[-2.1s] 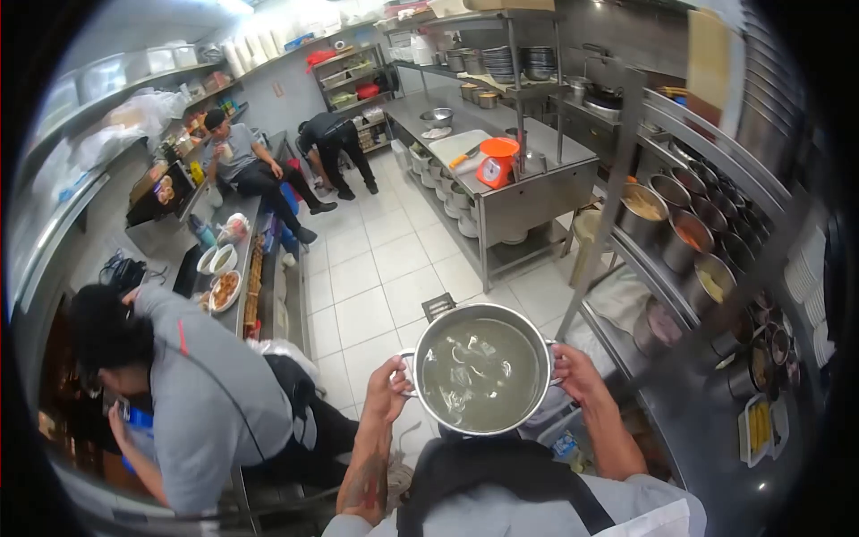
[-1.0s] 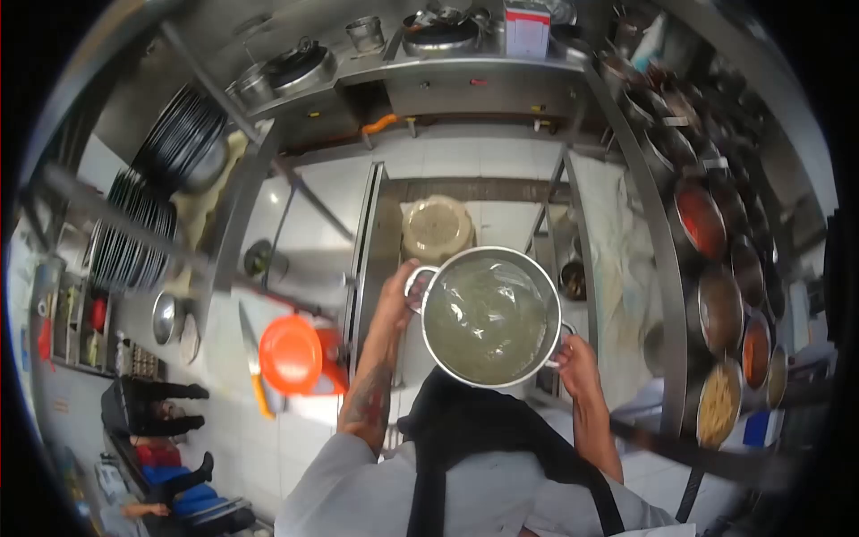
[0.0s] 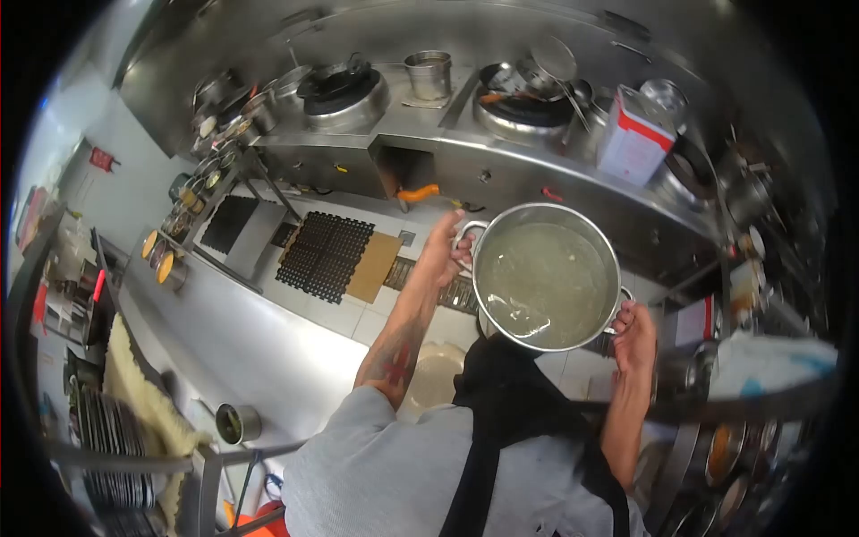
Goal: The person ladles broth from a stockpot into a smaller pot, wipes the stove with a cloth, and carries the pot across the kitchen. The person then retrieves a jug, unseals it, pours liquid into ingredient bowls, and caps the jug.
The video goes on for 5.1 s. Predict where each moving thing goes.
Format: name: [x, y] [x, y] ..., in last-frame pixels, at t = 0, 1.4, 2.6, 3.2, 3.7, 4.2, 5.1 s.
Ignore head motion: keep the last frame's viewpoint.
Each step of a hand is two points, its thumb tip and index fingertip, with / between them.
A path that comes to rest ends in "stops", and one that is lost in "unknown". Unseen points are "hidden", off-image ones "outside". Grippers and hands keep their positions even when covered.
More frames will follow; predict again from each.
two-handled steel pot: [546, 277] [230, 157] hidden hidden hidden hidden [219, 151]
translucent square plastic jug: hidden hidden hidden [284, 323] [284, 323] [291, 329] [254, 168]
left hand: [456, 211]/[465, 226] [220, 212]/[229, 209] [234, 231]/[239, 232] [270, 230]/[281, 234] [302, 283]/[309, 289] [303, 331]/[293, 340] [256, 173]/[248, 178]
right hand: [632, 301]/[629, 306] [264, 161]/[266, 161] [263, 199]/[268, 198] [290, 201]/[295, 201] [327, 222]/[329, 219] [355, 230]/[358, 227] [248, 162]/[256, 159]

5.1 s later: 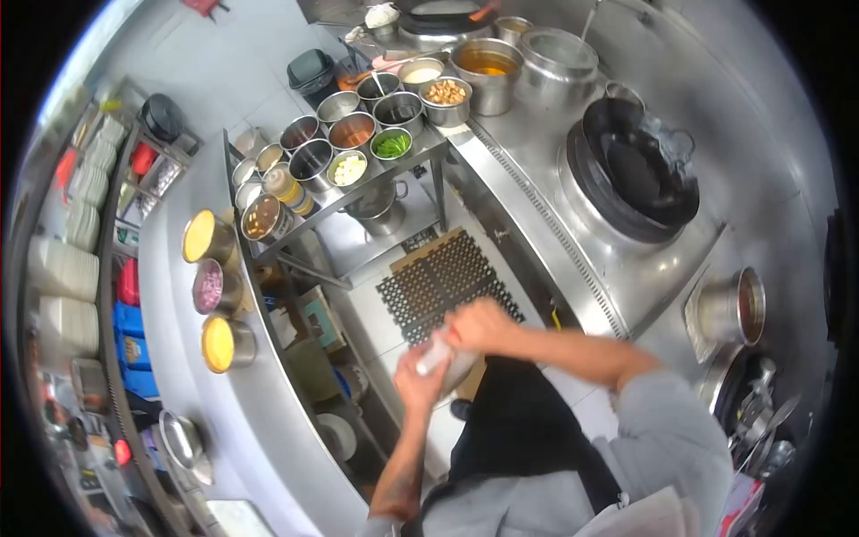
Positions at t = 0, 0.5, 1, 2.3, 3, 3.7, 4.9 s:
translucent square plastic jug: [448, 362] [372, 158] [347, 64] [338, 52] [347, 59] [341, 74] [353, 67]
red jug cap: hidden [407, 100] hidden hidden hidden [342, 97] [349, 89]
left hand: [445, 357]/[424, 346] [372, 134]/[356, 124] [348, 61]/[337, 48] [350, 31]/[336, 28] [375, 68]/[383, 61] [366, 66]/[364, 56] [363, 59]/[367, 56]
right hand: [442, 335]/[462, 325] [409, 106]/[402, 87] [378, 37]/[368, 35] [382, 82]/[393, 91] [465, 195]/[469, 201] [344, 74]/[338, 94] [358, 69]/[345, 79]

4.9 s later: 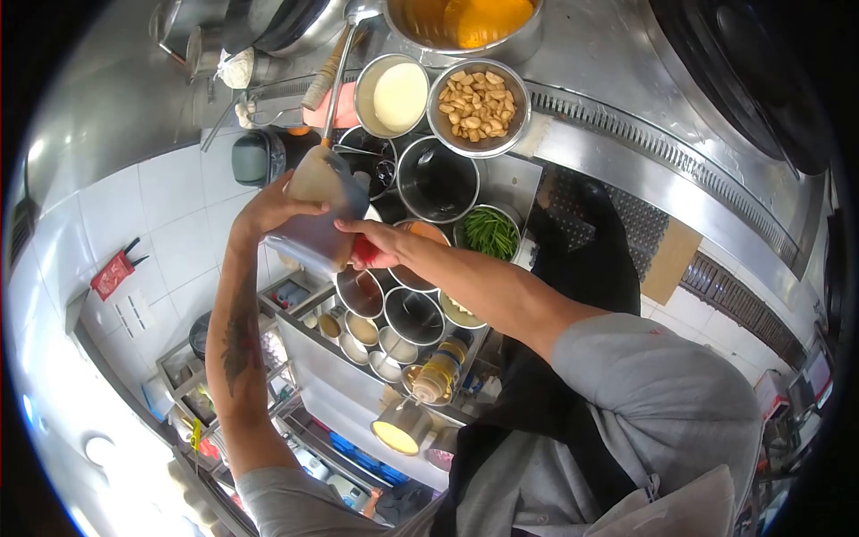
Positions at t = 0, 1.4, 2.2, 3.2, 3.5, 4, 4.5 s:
translucent square plastic jug: [319, 209] [320, 227] [331, 350] [615, 468] [621, 463] [636, 369] [630, 378]
red jug cap: [364, 251] [368, 263] [447, 257] [628, 458] [627, 456] [626, 366] [623, 400]
left hand: [324, 211]/[310, 175] [320, 234]/[305, 199] [309, 367]/[292, 344] [621, 467]/[606, 469] [623, 463]/[611, 463] [640, 376]/[639, 376] [634, 384]/[633, 383]
right hand: [336, 221]/[337, 238] [333, 246]/[338, 257] [396, 259]/[408, 222] [624, 478]/[636, 438] [627, 463]/[624, 445] [656, 338]/[658, 308] [680, 315]/[682, 301]

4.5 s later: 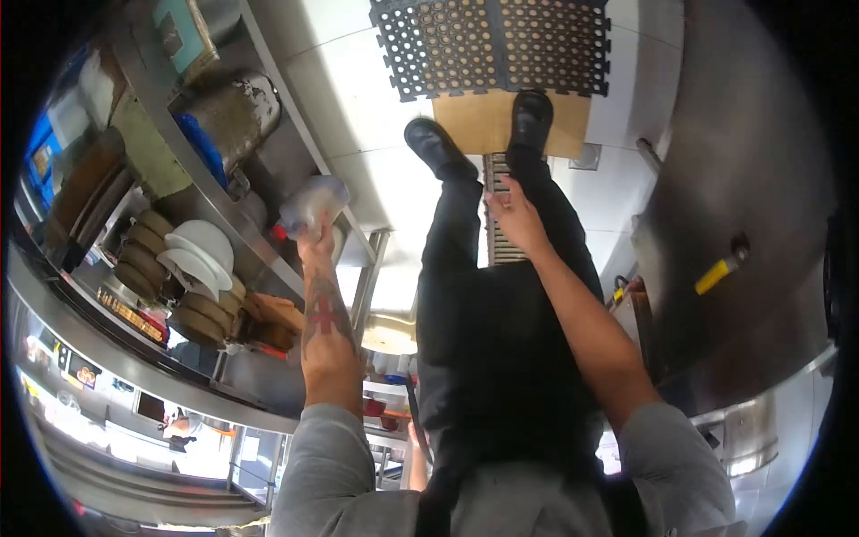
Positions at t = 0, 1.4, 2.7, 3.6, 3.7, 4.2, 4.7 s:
left hand: [313, 220]/[312, 217] [277, 225]/[279, 208] [425, 515]/[413, 500] [412, 426]/[416, 422] [391, 423]/[394, 419] [325, 406]/[326, 403] [281, 387]/[283, 385]
right hand: [488, 195]/[505, 179] [460, 197]/[466, 188] [434, 525]/[419, 503] [348, 450]/[323, 450] [345, 448]/[319, 449] [299, 449]/[287, 437] [254, 434]/[246, 426]

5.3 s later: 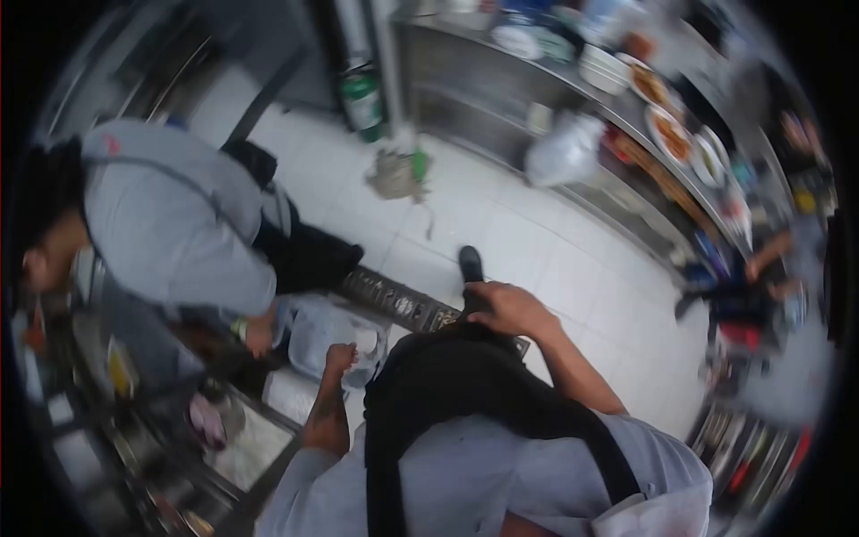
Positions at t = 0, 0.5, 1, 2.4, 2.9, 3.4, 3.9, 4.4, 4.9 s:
left hand: [356, 340]/[357, 350] [425, 371]/[426, 371] [360, 294]/[365, 298] [215, 141]/[218, 148] [154, 104]/[156, 107] [156, 71]/[157, 73] [157, 88]/[158, 94] [93, 128]/[90, 135] [72, 103]/[68, 108]
right hand: [475, 314]/[473, 282] [457, 108]/[444, 93] [339, 92]/[330, 85] [152, 71]/[152, 72] [173, 56]/[175, 56] [157, 63]/[159, 64] [148, 62]/[151, 62] [118, 73]/[117, 77] [108, 63]/[109, 62]

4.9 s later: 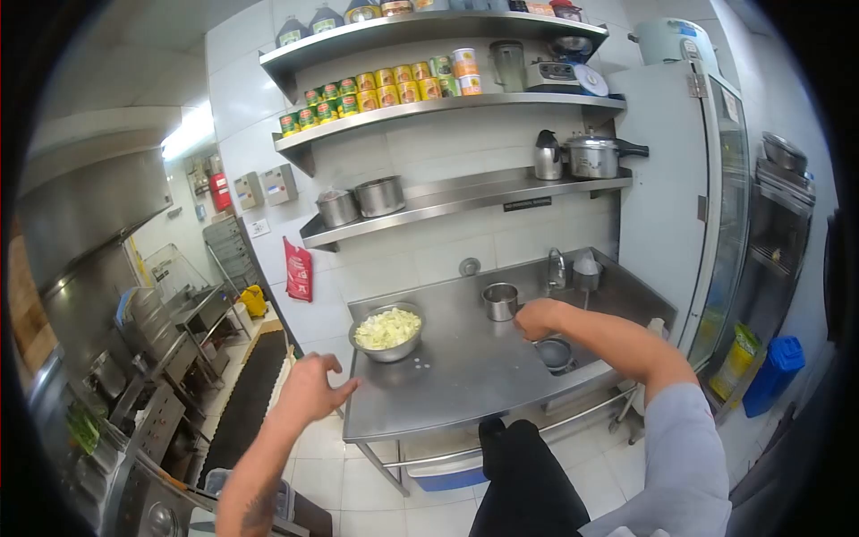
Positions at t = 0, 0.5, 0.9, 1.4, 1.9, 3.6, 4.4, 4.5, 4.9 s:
round dark sauce jug with white cap: [326, 20] [326, 20] [326, 20] [326, 20] [324, 37] [368, 500] hidden hidden hidden
left hand: [356, 382]/[334, 371] [343, 213]/[325, 207] [361, 115]/[364, 121] [374, 88]/[378, 96] [333, 4]/[315, 8] [360, 481]/[357, 490] unknown
right hand: [526, 339]/[528, 330] [469, 232]/[468, 202] [459, 102]/[459, 108] [460, 92]/[461, 102] [462, 103]/[465, 110] [409, 211]/[412, 186] unknown

